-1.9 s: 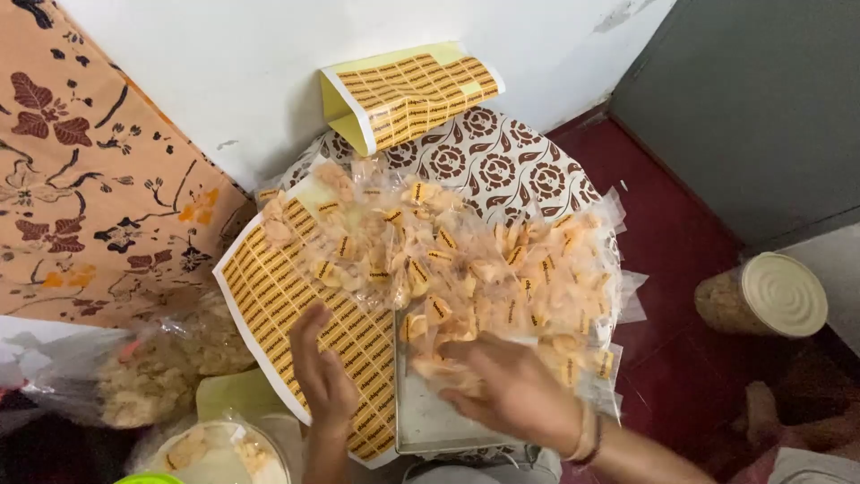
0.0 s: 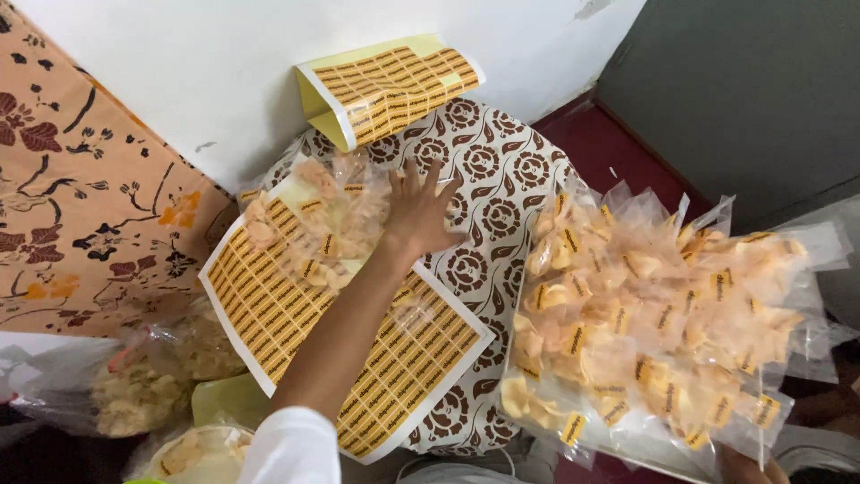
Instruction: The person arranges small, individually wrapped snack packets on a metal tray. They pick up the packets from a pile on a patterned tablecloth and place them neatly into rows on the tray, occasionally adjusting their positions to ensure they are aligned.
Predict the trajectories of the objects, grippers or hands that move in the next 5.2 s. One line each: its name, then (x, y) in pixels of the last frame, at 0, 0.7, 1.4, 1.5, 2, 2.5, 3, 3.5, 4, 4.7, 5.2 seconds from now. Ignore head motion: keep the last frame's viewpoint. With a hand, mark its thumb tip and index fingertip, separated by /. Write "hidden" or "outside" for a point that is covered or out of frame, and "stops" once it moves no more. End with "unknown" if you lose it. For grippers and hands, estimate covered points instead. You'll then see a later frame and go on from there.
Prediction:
metal tray of snack packets: (642, 336) (596, 263) (541, 239) (536, 242) (526, 244) stops
loose pile of snack packets: (329, 222) (359, 277) (357, 258) (354, 255) (349, 243) (347, 245) (368, 276) (376, 287) (375, 273) (360, 267) (360, 267)
left hand: (468, 239)/(458, 181) (404, 262)/(403, 234) (249, 217)/(217, 206) (251, 204)/(230, 195) (289, 212)/(290, 189) (312, 154)/(302, 128) (339, 182)/(342, 171) (319, 178)/(342, 177) (303, 174)/(333, 175) (267, 189)/(307, 172) (234, 202)/(276, 174)
right hand: (736, 457)/(724, 442) (690, 358)/(678, 341) (637, 327)/(626, 319) (632, 325)/(620, 324) (670, 341)/(670, 345) (313, 158)/(375, 126) (335, 209)/(348, 180) (344, 212)/(355, 197) (351, 186)/(358, 182) (371, 429)/(363, 374) (381, 403)/(388, 387)

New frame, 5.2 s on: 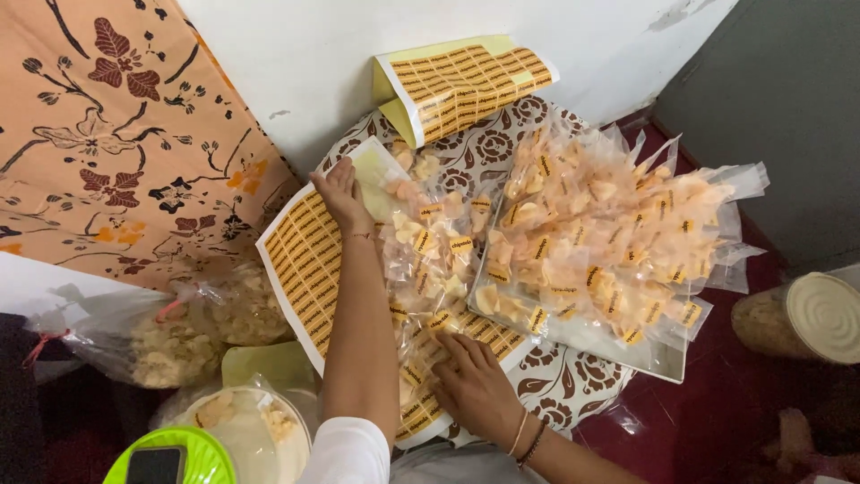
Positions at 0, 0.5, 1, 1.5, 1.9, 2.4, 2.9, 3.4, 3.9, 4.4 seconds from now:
small wrapped snack packet: hidden hidden (407, 393) (522, 357) (668, 345) (659, 374) (605, 350) (585, 322) (582, 317) (585, 311)
small wrapped snack packet: hidden hidden hidden (542, 306) (542, 306) (542, 306) (542, 279) (541, 281) (539, 289) (533, 302)
left hand: (308, 178)/(346, 156) (302, 178)/(339, 154) (297, 184)/(317, 173) (399, 332)/(400, 326) (519, 336)/(528, 297) (515, 304)/(528, 281) (520, 294)/(523, 270) (520, 299)/(539, 249) (510, 329)/(550, 262) (524, 331)/(537, 287)
right hand: (434, 385)/(441, 371) (405, 419)/(391, 369) (410, 406)/(405, 372) (524, 366)/(521, 356) (664, 350)/(667, 327) (664, 363)/(659, 341) (607, 332)/(596, 320) (608, 317)/(589, 303) (614, 354)/(587, 317) (587, 320)/(589, 315)

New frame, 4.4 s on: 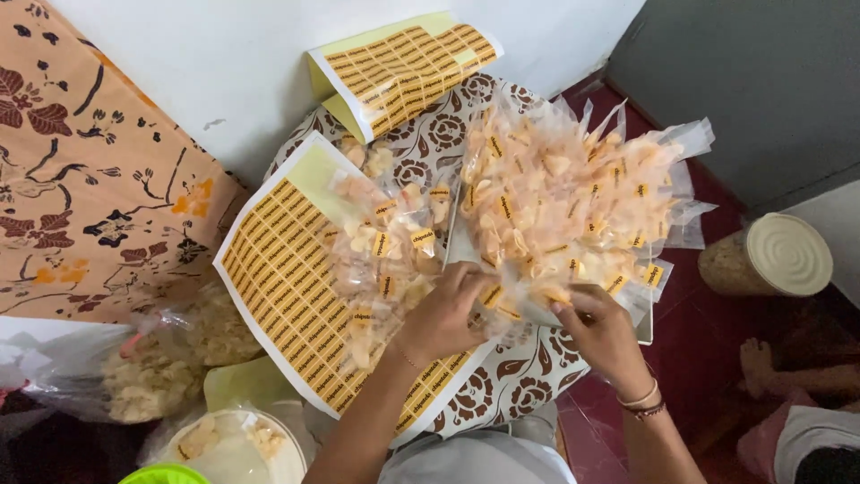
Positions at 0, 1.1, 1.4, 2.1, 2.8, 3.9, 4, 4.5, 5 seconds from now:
small wrapped snack packet: (551, 296) (565, 310) (562, 311) (594, 317) (565, 244) hidden hidden hidden hidden
small wrapped snack packet: (493, 297) (485, 308) (485, 308) (487, 308) (484, 312) (472, 277) (473, 276) (487, 279) (487, 282)
left hand: (491, 326)/(498, 280) (482, 246)/(492, 244) (482, 252)/(478, 230) (471, 299)/(487, 277) (484, 327)/(502, 301) (454, 267)/(447, 272) (451, 273)/(442, 278) (470, 235)/(464, 239) (471, 239)/(466, 240)
right hand: (553, 304)/(555, 299) (560, 327)/(576, 336) (558, 326)/(574, 332) (588, 325)/(595, 337) (553, 259)/(575, 273) (512, 254)/(531, 242) (494, 246)/(516, 224) (497, 246)/(499, 233) (495, 261)/(501, 236)

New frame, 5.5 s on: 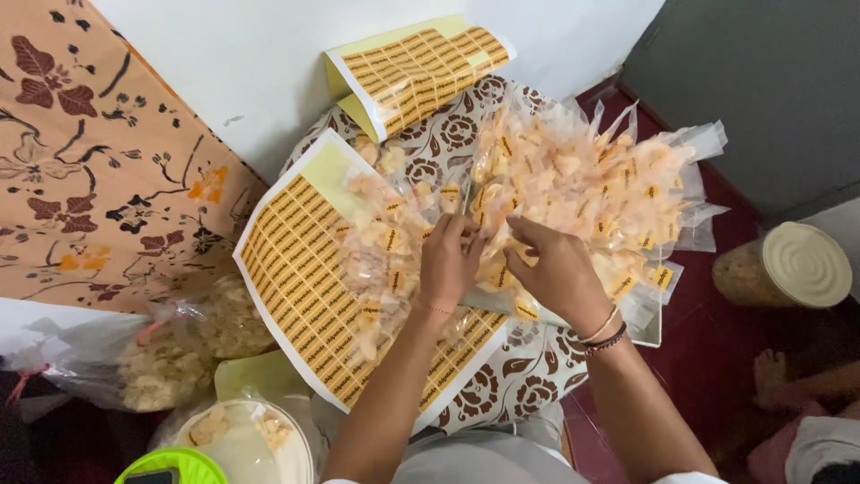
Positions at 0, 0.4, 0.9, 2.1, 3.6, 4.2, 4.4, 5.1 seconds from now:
left hand: (482, 232)/(474, 232) (482, 266)/(478, 222) (484, 260)/(479, 214) (480, 299)/(476, 234) (510, 265)/(478, 203) (490, 259)/(476, 203) (483, 250)/(476, 203) (513, 265)/(472, 200)
right hand: (510, 251)/(515, 221) (514, 242)/(517, 219) (519, 255)/(530, 219) (525, 300)/(519, 289) (551, 253)/(565, 239) (526, 256)/(530, 231) (521, 254)/(523, 234) (636, 324)/(652, 305)

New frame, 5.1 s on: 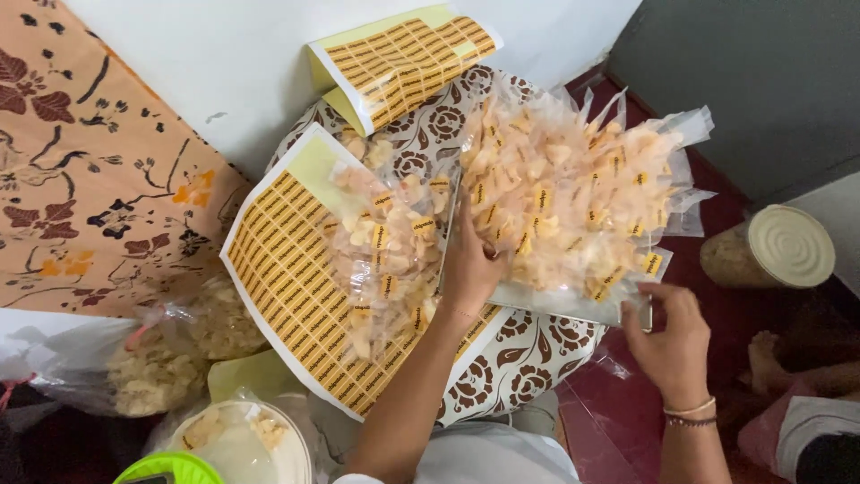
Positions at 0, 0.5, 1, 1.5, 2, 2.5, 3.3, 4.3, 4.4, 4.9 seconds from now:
small wrapped snack packet: hidden hidden hidden hidden hidden (362, 331) (363, 340) (356, 364) stops
left hand: (507, 254)/(463, 190) (492, 284)/(468, 229) (535, 288)/(533, 267) (545, 292)/(549, 271) (533, 302)/(535, 283) (474, 312)/(478, 305) (392, 356)/(343, 327) (363, 388)/(347, 367) (364, 391)/(347, 368) (373, 390)/(353, 394)
right hand: (629, 308)/(644, 288) (548, 300)/(577, 283) (597, 240)/(592, 224) (639, 224)/(645, 212) (612, 300)/(648, 282) (599, 296)/(635, 280) (596, 309)/(624, 263) (642, 268)/(637, 251) (628, 264)/(642, 248) (652, 248)/(655, 229)

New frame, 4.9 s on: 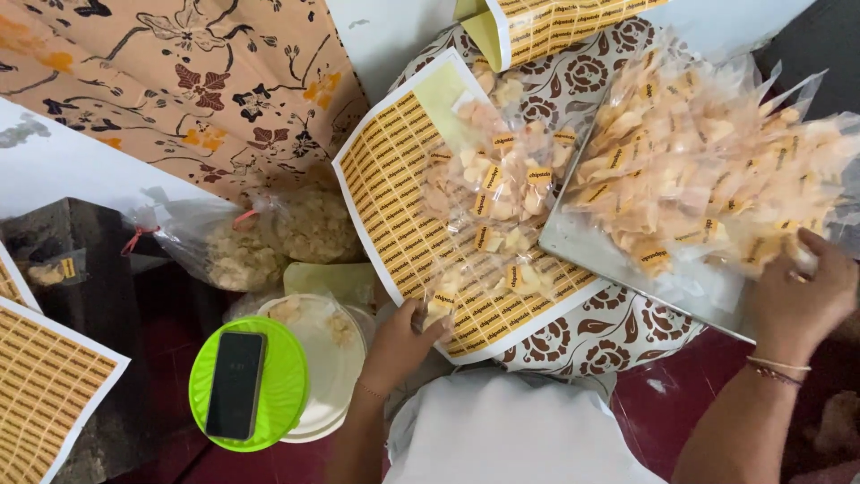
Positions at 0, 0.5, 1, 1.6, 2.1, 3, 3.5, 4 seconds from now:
small wrapped snack packet: (441, 301) (429, 299) (486, 306) (585, 305) (795, 333) (774, 320) stops
left hand: (447, 325)/(425, 324) (422, 323)/(406, 327) (469, 324)/(459, 312) (520, 323)/(532, 300) (523, 316)/(524, 288) (656, 314)/(646, 275) (706, 310)/(715, 263) (696, 304)/(690, 256)
right hand: (790, 258)/(805, 237) (761, 267)/(821, 239) (637, 313)/(634, 287) (572, 326)/(578, 316) (775, 337)/(786, 340) (755, 324)/(780, 329) (753, 331)/(777, 328) (747, 326)/(778, 323)

